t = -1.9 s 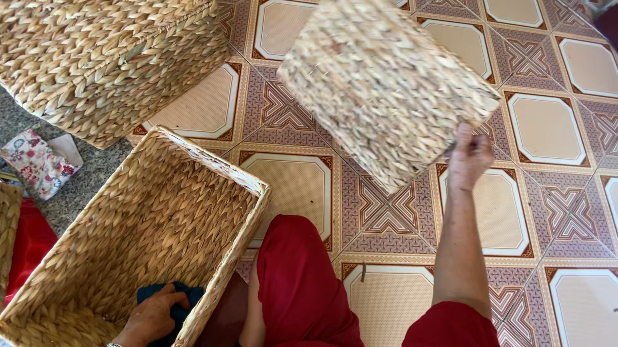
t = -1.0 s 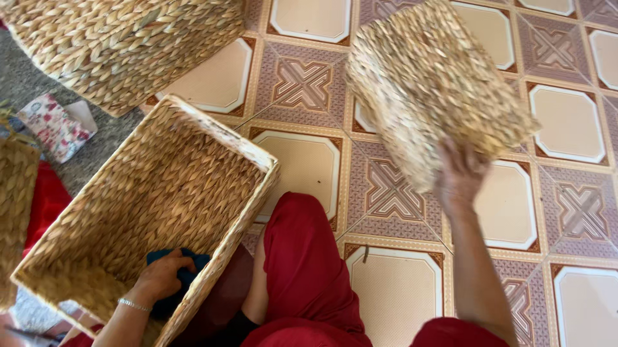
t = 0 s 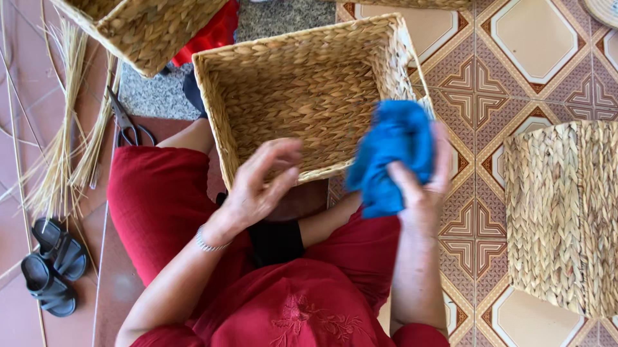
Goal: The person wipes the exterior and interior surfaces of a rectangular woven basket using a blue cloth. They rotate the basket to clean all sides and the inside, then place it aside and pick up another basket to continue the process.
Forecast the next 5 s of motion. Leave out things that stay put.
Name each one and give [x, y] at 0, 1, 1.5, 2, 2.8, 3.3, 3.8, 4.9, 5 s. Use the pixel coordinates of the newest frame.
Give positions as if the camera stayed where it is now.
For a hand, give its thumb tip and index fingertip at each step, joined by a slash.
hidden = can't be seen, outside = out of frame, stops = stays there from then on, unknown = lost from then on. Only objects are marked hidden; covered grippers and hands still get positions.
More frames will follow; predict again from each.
golden rectangular woven basket: [309, 104] [316, 102] [320, 103] [307, 113] [313, 129] [331, 80] [309, 80] [316, 79] [321, 79]
blue cloth: [394, 157] [398, 163] [302, 180] [412, 150] [455, 72] [277, 55] [408, 41] [449, 60] [379, 66]
left hand: [294, 173]/[296, 145] [266, 197]/[255, 178] [288, 188]/[287, 183] [300, 185]/[296, 176] [280, 79]/[268, 62] [258, 168]/[200, 105] [248, 155]/[189, 91] [254, 152]/[192, 95] [255, 153]/[193, 97]
right hand: [396, 163]/[440, 125] [393, 157]/[395, 136] [307, 197]/[299, 175] [401, 161]/[407, 138] [418, 96]/[472, 52] [289, 90]/[270, 56] [406, 58]/[401, 17] [432, 77]/[445, 40] [367, 107]/[368, 67]

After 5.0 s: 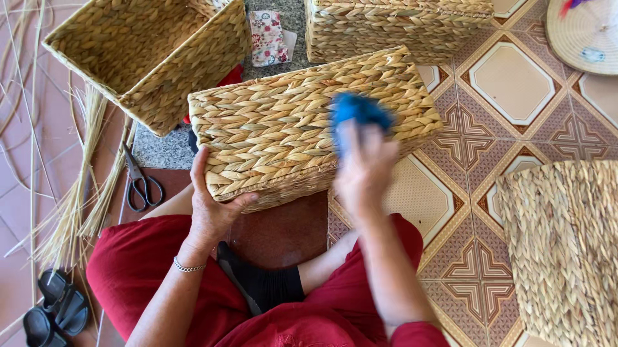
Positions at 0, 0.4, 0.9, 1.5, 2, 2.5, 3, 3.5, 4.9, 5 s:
golden rectangular woven basket: [311, 130] [313, 127] [312, 132] [321, 155] [323, 150] [315, 158] [319, 155] [313, 158] [306, 155] [305, 151]
blue cloth: [357, 119] [278, 159] [428, 156] [412, 133] [245, 146] [364, 107] [238, 134] [338, 145] [413, 164] [413, 156]
left hand: [255, 196]/[202, 150] [252, 201]/[207, 158] [261, 208]/[243, 182] [251, 176]/[232, 167] [230, 180]/[225, 164] [229, 182]/[223, 166] [226, 184]/[223, 169] [227, 184]/[221, 168] [240, 205]/[229, 184] [240, 204]/[229, 184]
right hand: [351, 151]/[348, 120] [294, 184]/[275, 170] [434, 153]/[453, 138] [418, 122]/[430, 100] [252, 161]/[238, 144] [365, 116]/[362, 98] [251, 150]/[238, 129] [334, 153]/[345, 119] [399, 178]/[433, 153] [389, 181]/[432, 154]

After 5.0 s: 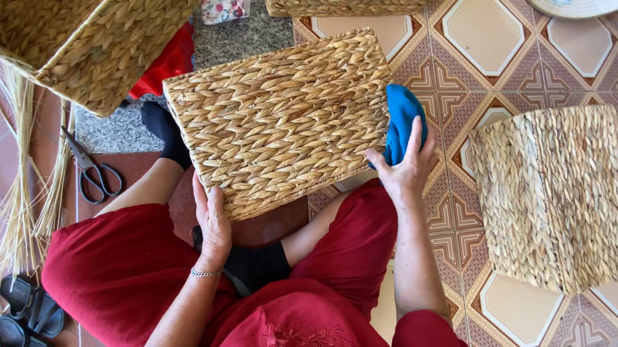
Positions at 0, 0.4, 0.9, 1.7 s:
blue cloth: [402, 123] [379, 147] [276, 192] [232, 215]
left hand: [215, 188]/[200, 165] [213, 189]/[201, 165] [209, 188]/[204, 167] [205, 194]/[202, 170]
right hand: [376, 151]/[422, 121] [360, 166]/[383, 137] [304, 221]/[299, 191] [248, 255]/[235, 217]

